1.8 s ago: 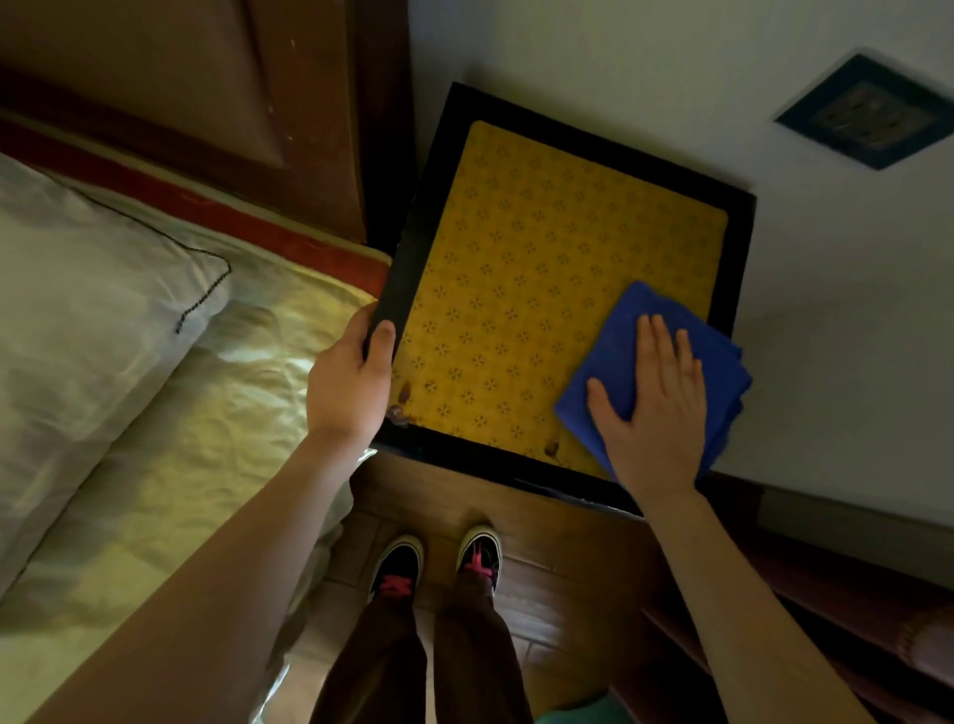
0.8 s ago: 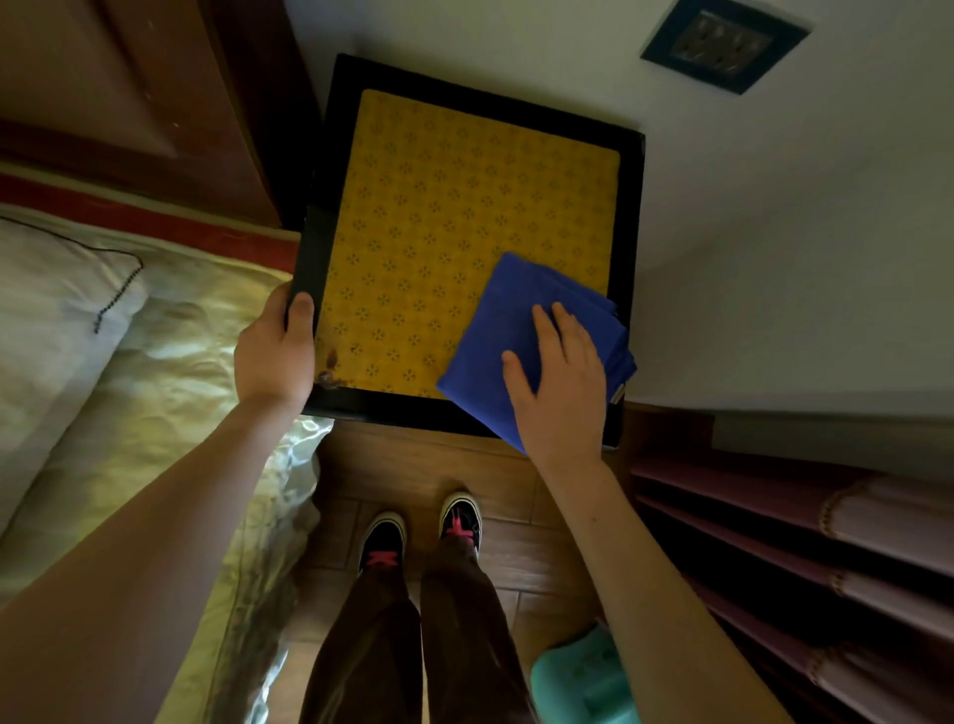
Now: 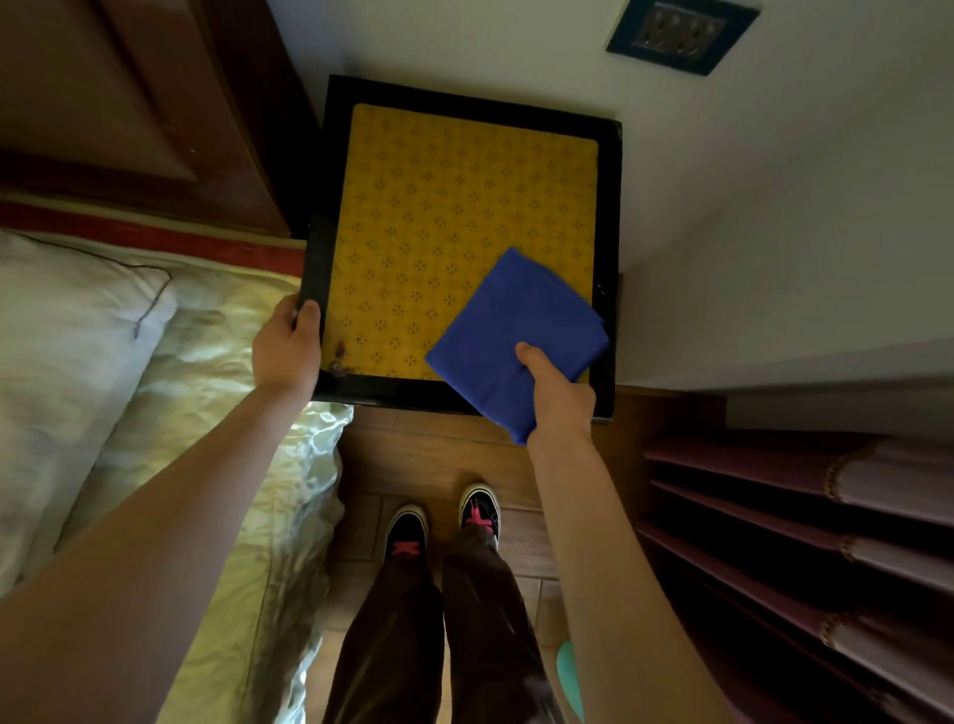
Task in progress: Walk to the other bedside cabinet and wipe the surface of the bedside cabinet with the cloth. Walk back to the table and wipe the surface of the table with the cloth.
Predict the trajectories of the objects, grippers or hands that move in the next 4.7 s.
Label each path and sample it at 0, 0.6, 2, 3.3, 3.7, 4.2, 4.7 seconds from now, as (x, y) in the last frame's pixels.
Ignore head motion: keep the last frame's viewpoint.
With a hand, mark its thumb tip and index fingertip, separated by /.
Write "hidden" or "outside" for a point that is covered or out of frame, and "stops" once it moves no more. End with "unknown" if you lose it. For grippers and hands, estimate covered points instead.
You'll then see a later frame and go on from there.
blue cloth: (517, 342) (648, 585) hidden hidden hidden hidden hidden
right hand: (518, 346)/(542, 365) (636, 595)/(689, 556) unknown

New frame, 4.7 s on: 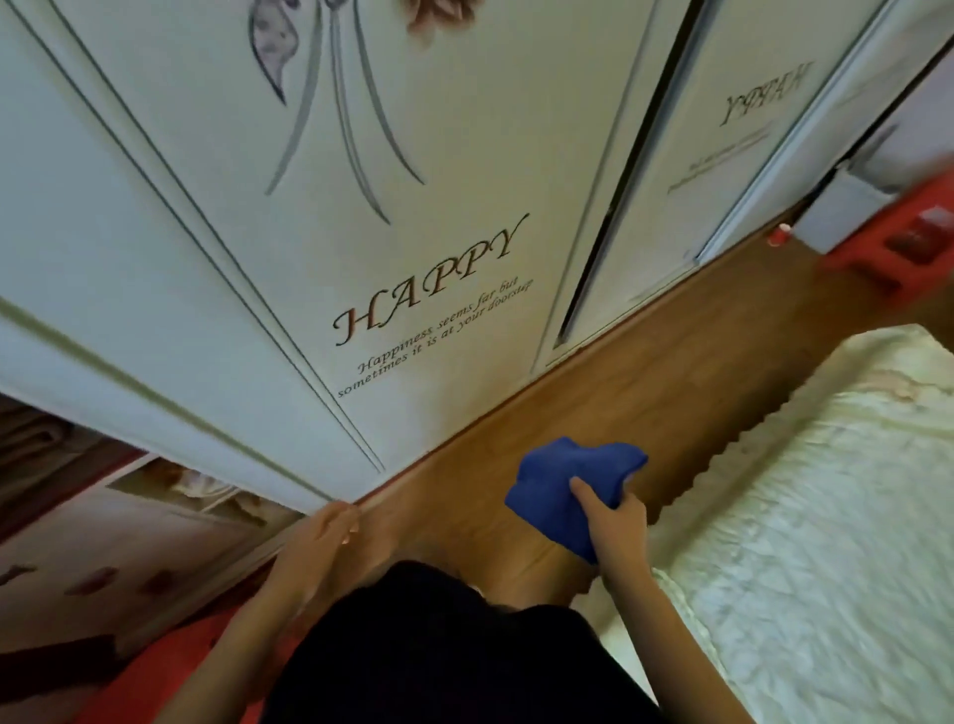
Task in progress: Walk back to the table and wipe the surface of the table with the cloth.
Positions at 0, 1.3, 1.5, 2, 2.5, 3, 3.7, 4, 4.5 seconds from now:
blue cloth: (572, 491) (874, 268) (893, 234) outside outside outside outside outside outside
left hand: (352, 516)/(365, 528) (730, 195)/(735, 204) (759, 174)/(763, 183) (906, 122)/(912, 126) outside outside outside outside outside
right hand: (573, 481)/(585, 481) (881, 263)/(875, 276) (898, 233)/(902, 237) outside outside outside outside outside outside

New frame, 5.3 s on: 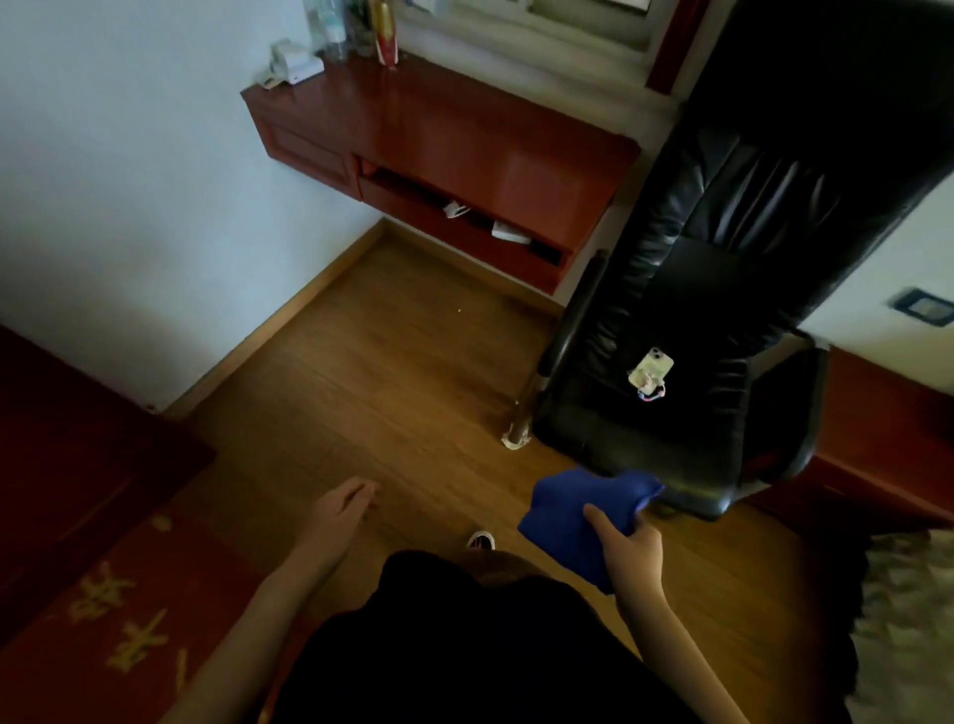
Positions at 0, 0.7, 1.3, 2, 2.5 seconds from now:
blue cloth: (584, 519) (552, 273) (570, 156) (566, 184) (584, 156)
left hand: (368, 491)/(382, 497) (416, 259)/(426, 265) (504, 144)/(505, 137) (520, 178)/(523, 169) (520, 179)/(524, 167)
right hand: (585, 502)/(603, 506) (554, 264)/(565, 262) (564, 150)/(574, 153) (553, 192)/(559, 176) (569, 158)/(580, 147)

